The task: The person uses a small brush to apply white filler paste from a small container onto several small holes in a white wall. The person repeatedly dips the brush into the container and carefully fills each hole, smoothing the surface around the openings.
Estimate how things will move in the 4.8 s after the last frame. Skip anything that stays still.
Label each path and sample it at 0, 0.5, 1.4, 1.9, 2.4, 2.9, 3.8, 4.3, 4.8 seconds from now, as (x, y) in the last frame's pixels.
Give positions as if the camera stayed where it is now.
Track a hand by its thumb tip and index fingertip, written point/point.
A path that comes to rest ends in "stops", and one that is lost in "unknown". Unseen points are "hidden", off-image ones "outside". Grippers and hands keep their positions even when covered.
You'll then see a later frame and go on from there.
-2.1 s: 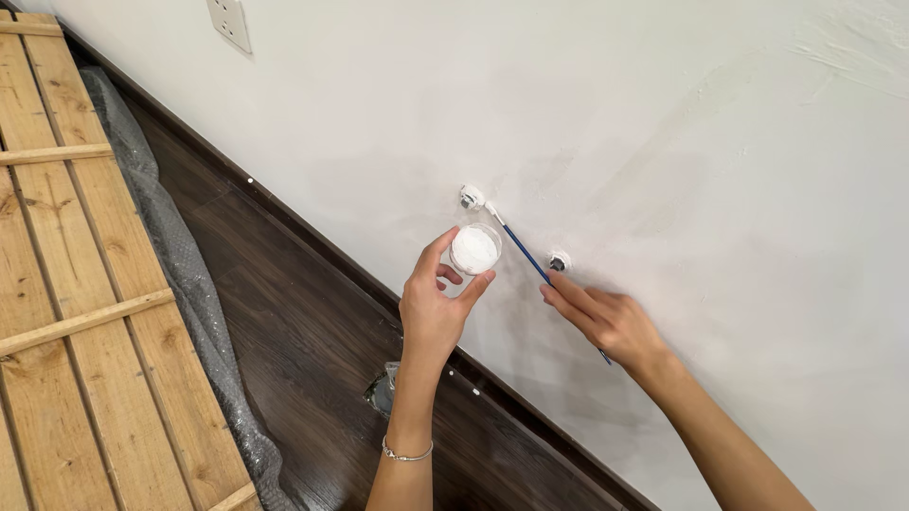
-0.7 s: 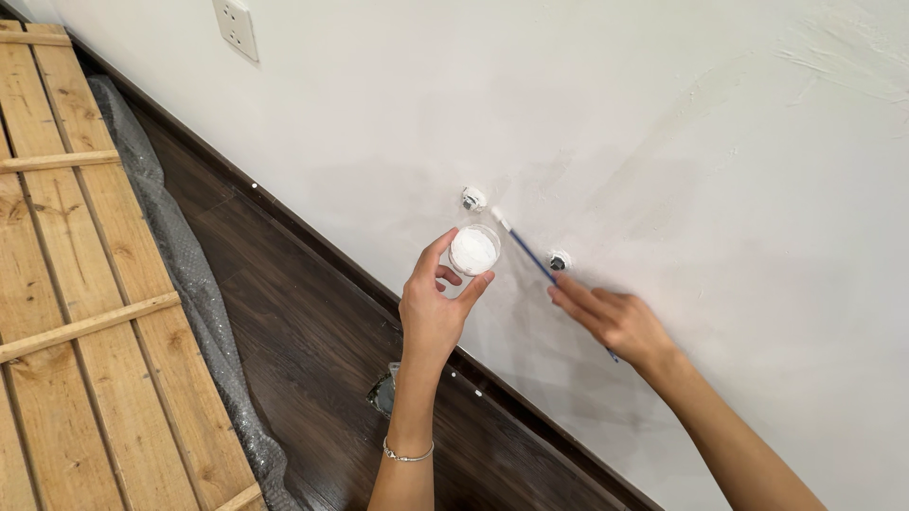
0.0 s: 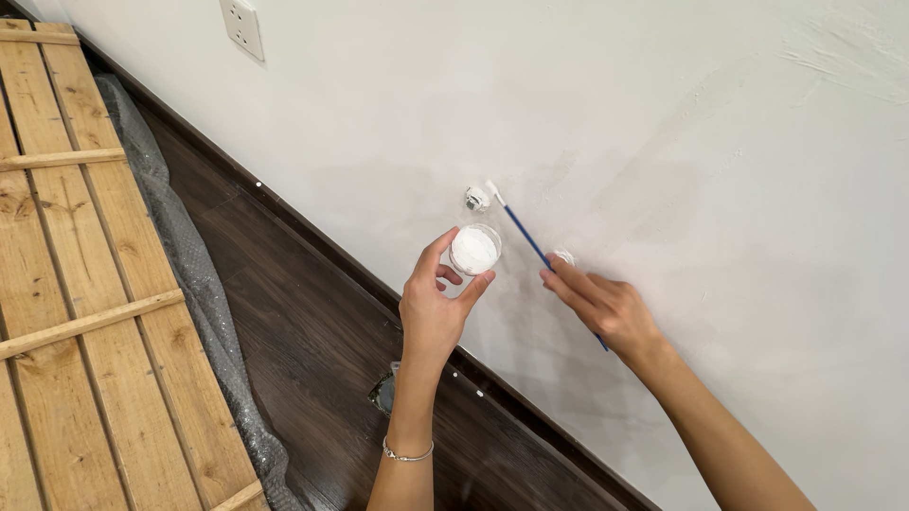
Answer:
thin blue paintbrush: (547, 264) (550, 260) (549, 258) (546, 263) (557, 257) (559, 268) (570, 264) (565, 267) (556, 281)
right hand: (565, 288)/(547, 266) (569, 285)/(551, 263) (571, 285)/(549, 262) (568, 290)/(547, 270) (574, 282)/(557, 263) (569, 293)/(558, 273) (586, 290)/(569, 268) (571, 293)/(563, 273) (582, 302)/(555, 282)

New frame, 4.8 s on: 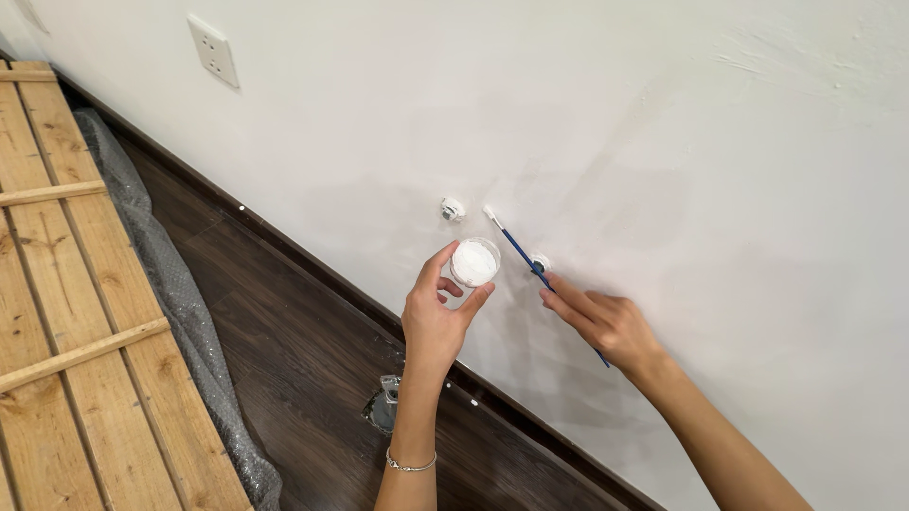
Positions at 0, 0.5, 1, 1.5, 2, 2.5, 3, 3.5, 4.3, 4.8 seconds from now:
small clear cup of white paste: (476, 263) (472, 261) (472, 262) (512, 291) (527, 304) (516, 285) (496, 274) stops
thin blue paintbrush: (547, 285) (553, 276) (586, 301) (636, 368) (627, 358) (635, 351) (581, 287) (556, 263) (550, 259) (546, 261)
left hand: (493, 289)/(456, 246) (491, 289)/(453, 247) (491, 290)/(455, 249) (524, 319)/(501, 269) (536, 336)/(519, 280) (531, 315)/(500, 267) (516, 298)/(475, 259) stops
right hand: (573, 306)/(546, 286) (576, 304)/(554, 280) (586, 320)/(587, 305) (647, 366)/(623, 357) (629, 356)/(610, 351) (641, 351)/(623, 342) (583, 304)/(579, 290) (569, 280)/(554, 267) (574, 281)/(550, 264) (569, 281)/(545, 265)

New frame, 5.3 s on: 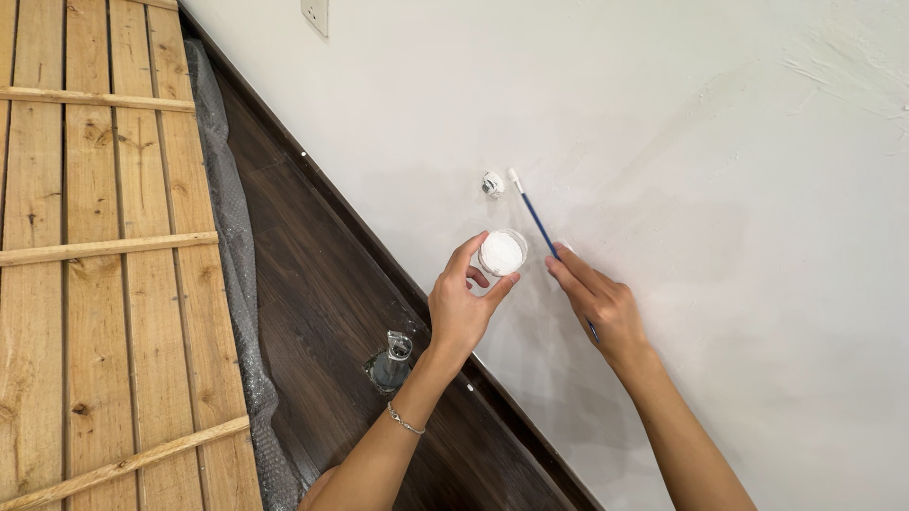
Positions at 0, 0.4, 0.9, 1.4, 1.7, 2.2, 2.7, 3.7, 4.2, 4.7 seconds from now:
small clear cup of white paste: (501, 253) (502, 253) (502, 253) (502, 255) (503, 255) (504, 255) (501, 256) (474, 243) (461, 240) (464, 242)
left hand: (520, 280)/(487, 236) (519, 280)/(486, 236) (519, 280)/(487, 236) (520, 281)/(488, 238) (520, 281)/(487, 237) (520, 282)/(489, 239) (518, 283)/(488, 239) (490, 268)/(454, 229) (479, 264)/(442, 227) (481, 266)/(446, 228)

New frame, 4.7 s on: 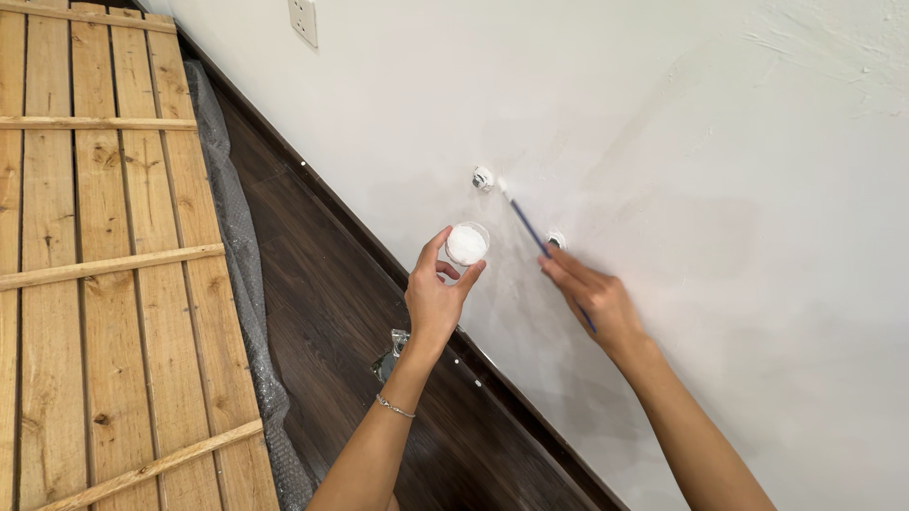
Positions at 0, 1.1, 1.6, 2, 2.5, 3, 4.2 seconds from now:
small clear cup of white paste: (466, 244) (468, 258) (501, 297) (542, 323) (556, 329) (556, 316) (590, 254)
thin blue paintbrush: (547, 255) (568, 316) (623, 358) (647, 386) (651, 391) (660, 379) (765, 367)
left hand: (484, 267)/(447, 232) (481, 281)/(451, 244) (506, 327)/(486, 280) (544, 351)/(534, 297) (556, 358)/(547, 303) (566, 346)/(546, 291) (603, 290)/(579, 226)
right hand: (556, 278)/(542, 258) (582, 338)/(563, 319) (623, 362)/(615, 351) (647, 385)/(629, 377) (657, 393)/(635, 384) (672, 381)/(645, 373) (783, 373)/(755, 352)

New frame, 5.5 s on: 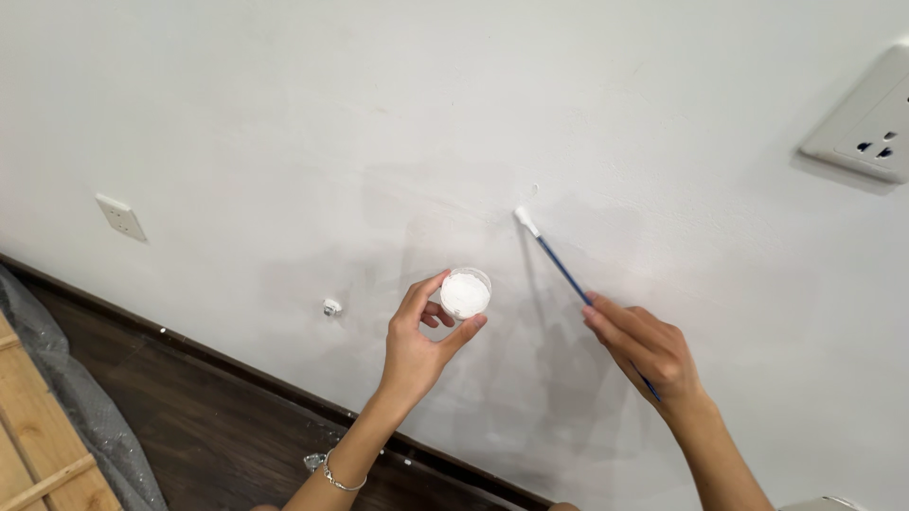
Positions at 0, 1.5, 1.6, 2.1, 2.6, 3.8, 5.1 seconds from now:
small clear cup of white paste: (466, 294) (470, 296) (471, 297) (471, 293) (468, 293) (470, 297) (499, 292)
thin blue paintbrush: (588, 301) (581, 279) (572, 293) (591, 273) (584, 281) (581, 305) (624, 296)
left hand: (482, 321)/(453, 274) (488, 325)/(456, 276) (488, 326)/(456, 276) (488, 323)/(456, 272) (486, 323)/(454, 274) (486, 326)/(454, 277) (515, 321)/(487, 273)
right hand: (589, 322)/(586, 308) (595, 299)/(580, 287) (597, 307)/(575, 297) (604, 291)/(595, 281) (600, 300)/(586, 291) (579, 322)/(580, 309) (616, 311)/(622, 299)

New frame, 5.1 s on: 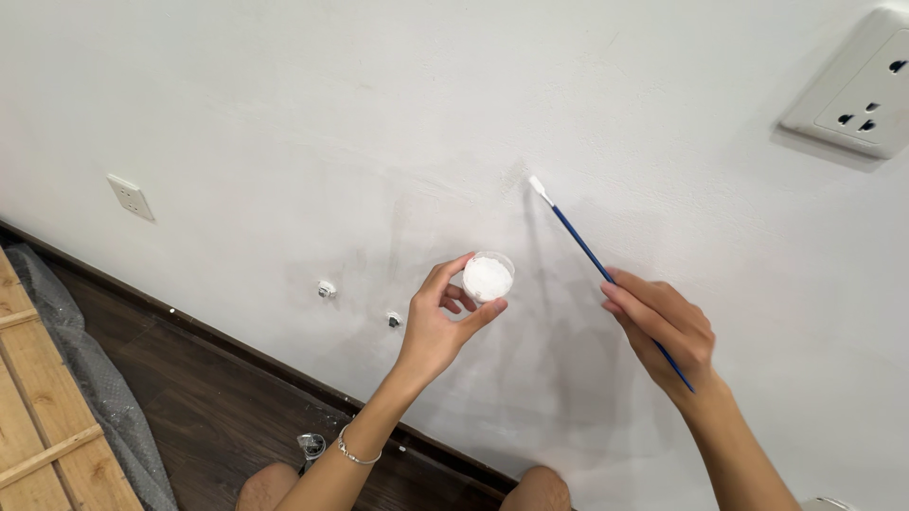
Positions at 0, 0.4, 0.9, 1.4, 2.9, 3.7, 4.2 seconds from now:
small clear cup of white paste: (489, 277) (464, 284) stops
thin blue paintbrush: (612, 282) (595, 264) (579, 287) (597, 263) (682, 173) (681, 166) (663, 175)
left hand: (503, 306)/(477, 257) (480, 313)/(452, 264) stops
right hand: (604, 298)/(610, 285) (601, 287)/(599, 275) (587, 304)/(582, 293) (605, 281)/(602, 272) (713, 177)/(687, 173) (712, 174)/(686, 169) (655, 197)/(664, 184)

